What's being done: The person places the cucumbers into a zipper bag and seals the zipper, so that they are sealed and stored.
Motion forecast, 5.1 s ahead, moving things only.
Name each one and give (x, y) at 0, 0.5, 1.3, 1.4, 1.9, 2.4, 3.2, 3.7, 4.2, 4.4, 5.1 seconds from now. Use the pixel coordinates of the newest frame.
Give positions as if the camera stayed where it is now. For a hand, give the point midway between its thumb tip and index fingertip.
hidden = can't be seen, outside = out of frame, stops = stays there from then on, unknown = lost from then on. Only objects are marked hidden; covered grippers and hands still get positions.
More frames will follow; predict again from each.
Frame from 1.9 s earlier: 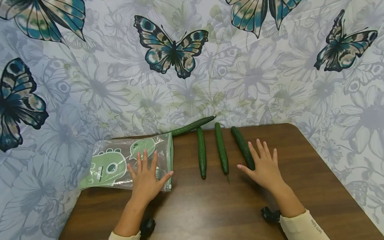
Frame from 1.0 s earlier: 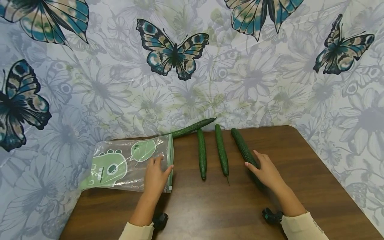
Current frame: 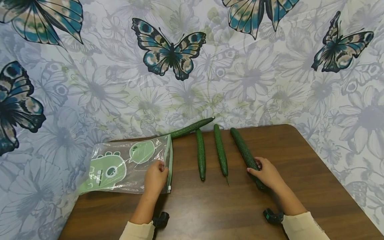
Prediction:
clear zipper bag with green cartoon print: (128, 165) (132, 164) (135, 162) (135, 162) (135, 161) (141, 160) (150, 165) (156, 168) (159, 170) (159, 171) (164, 173)
thick dark green cucumber: (247, 156) (248, 156) (248, 149) (247, 147) (241, 143) (226, 149) (212, 164) (204, 164) (196, 163) (193, 164) (187, 162)
left hand: (160, 167) (161, 163) (161, 159) (161, 159) (162, 158) (164, 161) (175, 165) (181, 169) (185, 171) (185, 172) (188, 173)
right hand: (246, 163) (248, 168) (256, 159) (255, 159) (250, 155) (240, 160) (225, 169) (217, 167) (207, 166) (203, 166) (200, 162)

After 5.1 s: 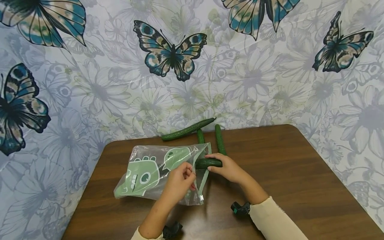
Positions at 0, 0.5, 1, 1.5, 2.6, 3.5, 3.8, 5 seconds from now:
clear zipper bag with green cartoon print: (166, 173) (166, 174) (166, 177) (161, 179) stops
thick dark green cucumber: (189, 163) (188, 164) (179, 164) (171, 169) (169, 173) stops
left hand: (190, 173) (192, 175) (193, 174) (187, 169) (186, 169) (180, 168) stops
right hand: (201, 162) (202, 162) (192, 162) (185, 165) (201, 157) (219, 155) (219, 156) (226, 152)

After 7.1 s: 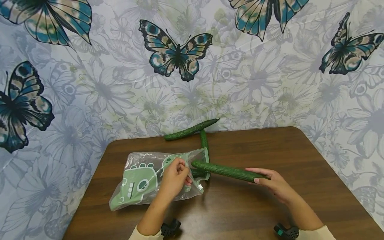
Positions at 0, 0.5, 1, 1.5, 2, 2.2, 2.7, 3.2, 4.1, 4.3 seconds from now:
slender green cucumber with stem: (229, 172) (220, 175) (207, 177) (196, 178) (194, 178) (195, 178) (193, 176) (182, 176) (173, 178) (172, 179)
right hand: (246, 174) (233, 176) (220, 176) (206, 176) (204, 176) (208, 174) (207, 172) (196, 170) (189, 178) (194, 169)

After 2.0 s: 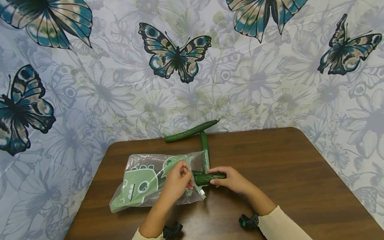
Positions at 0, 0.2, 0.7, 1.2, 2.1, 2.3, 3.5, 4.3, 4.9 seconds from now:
slender green cucumber with stem: (194, 179) (195, 179) (194, 177) (182, 177) (173, 179) (172, 180) hidden hidden hidden
short green cucumber: (206, 156) (206, 156) (206, 156) (206, 156) (206, 156) (206, 156) (206, 155) (214, 152) (223, 153)
left hand: (187, 171) (187, 171) (186, 171) (187, 171) (187, 171) (185, 169) (178, 166) (180, 167) (181, 167)
right hand: (204, 177) (208, 175) (207, 173) (196, 171) (189, 179) (194, 170) (202, 159) (213, 157) (227, 161)

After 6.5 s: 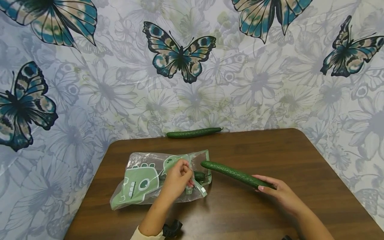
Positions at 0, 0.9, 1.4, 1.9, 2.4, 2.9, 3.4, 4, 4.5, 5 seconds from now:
short green cucumber: (236, 175) (213, 172) (199, 169) (189, 166) (193, 165) (185, 165) (178, 166) (174, 167) stops
right hand: (251, 182) (223, 174) (207, 171) (197, 167) (206, 165) (197, 164) (191, 165) (190, 166) (200, 159) (210, 148)

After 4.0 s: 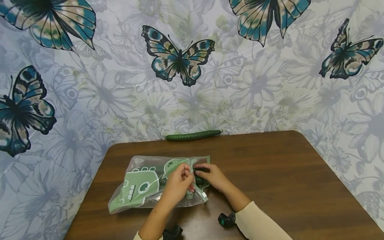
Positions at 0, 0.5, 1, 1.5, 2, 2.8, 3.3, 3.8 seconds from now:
right hand: (190, 169) (199, 162) (210, 151) (214, 144) (214, 138) (212, 132) (211, 139) (204, 144)

